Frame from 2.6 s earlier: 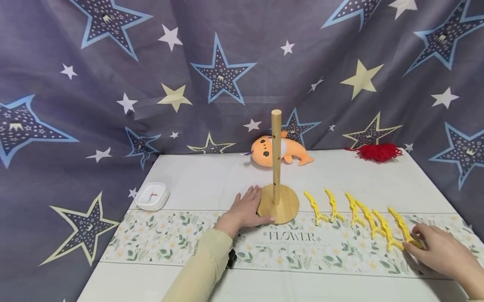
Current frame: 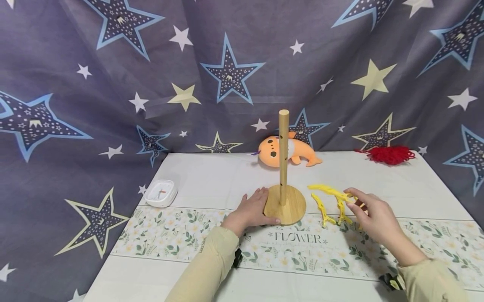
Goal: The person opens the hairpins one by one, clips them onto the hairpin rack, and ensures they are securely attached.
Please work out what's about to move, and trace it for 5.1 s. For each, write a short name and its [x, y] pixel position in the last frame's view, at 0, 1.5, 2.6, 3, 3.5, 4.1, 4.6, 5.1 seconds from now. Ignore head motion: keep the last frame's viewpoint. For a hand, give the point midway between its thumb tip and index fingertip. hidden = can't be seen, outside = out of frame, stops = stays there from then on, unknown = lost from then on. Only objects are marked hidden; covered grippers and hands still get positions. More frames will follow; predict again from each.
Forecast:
yellow hairpin: [333, 192] [285, 190] stops
right hand: [339, 197] [293, 190] [337, 198] [363, 207] [388, 226] [390, 251] [393, 248] [396, 239]

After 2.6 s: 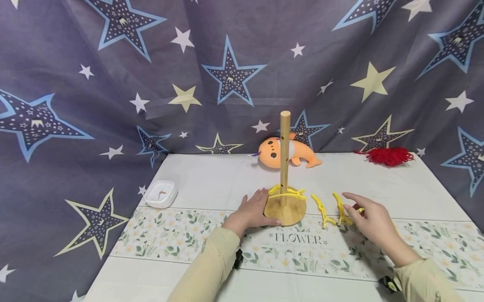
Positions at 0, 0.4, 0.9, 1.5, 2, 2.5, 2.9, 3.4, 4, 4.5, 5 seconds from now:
yellow hairpin: [395, 233] [395, 233] [395, 233] [395, 232] [397, 230] [398, 224] [390, 214] [368, 199] [346, 189] [328, 188] [308, 187]
right hand: [337, 199] [363, 208] [387, 227] [390, 252] [392, 249] [396, 239] [389, 228] [373, 210] [354, 196] [337, 191] [318, 191]

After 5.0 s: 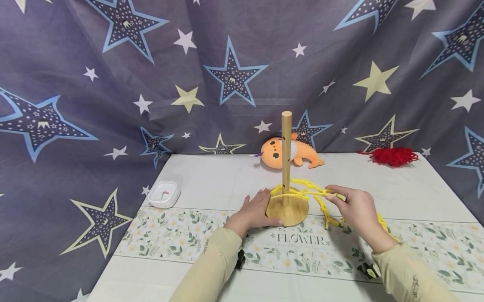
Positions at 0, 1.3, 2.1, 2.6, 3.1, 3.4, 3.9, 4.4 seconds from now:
yellow hairpin: [311, 187] [289, 189] stops
right hand: [321, 192] [297, 187] [335, 193] [361, 203] [377, 220] [378, 226] [377, 240] [383, 229]

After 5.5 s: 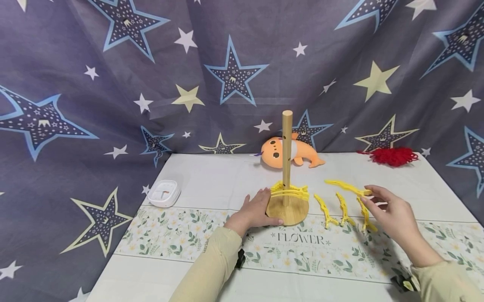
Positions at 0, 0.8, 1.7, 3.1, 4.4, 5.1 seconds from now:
yellow hairpin: [348, 187] [326, 183] [294, 182] [289, 186] stops
right hand: [357, 192] [336, 185] [301, 184] [332, 190] [360, 222] [360, 229]

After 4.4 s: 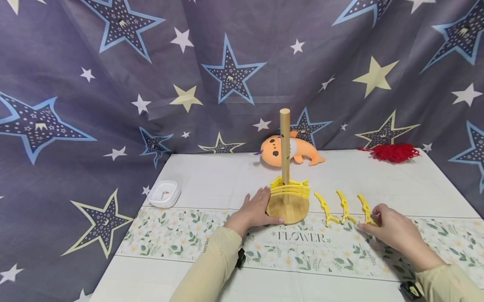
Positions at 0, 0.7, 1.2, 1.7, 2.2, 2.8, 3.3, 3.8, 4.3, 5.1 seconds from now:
yellow hairpin: [366, 209] [366, 209] [366, 206] [361, 188] [340, 178] [326, 172] [316, 177] [305, 177] [292, 178] [290, 181]
right hand: [360, 220] [360, 227] [363, 219] [358, 200] [344, 187] [337, 178] [329, 180] [316, 179] [301, 179] [303, 178]

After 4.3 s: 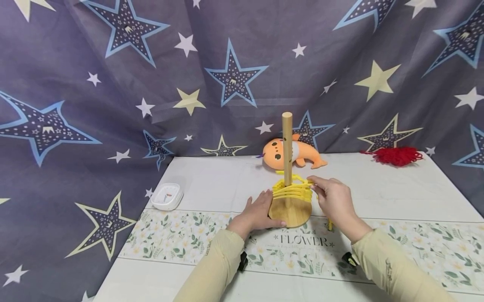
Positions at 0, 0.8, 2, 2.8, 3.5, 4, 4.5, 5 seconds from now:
yellow hairpin: [347, 209] [347, 209] [347, 209] [346, 208] [347, 206] [345, 191] [339, 178] [320, 177]
right hand: [304, 182] [306, 181] [344, 197] [341, 222] [345, 220] [348, 198] [350, 183] [333, 179]

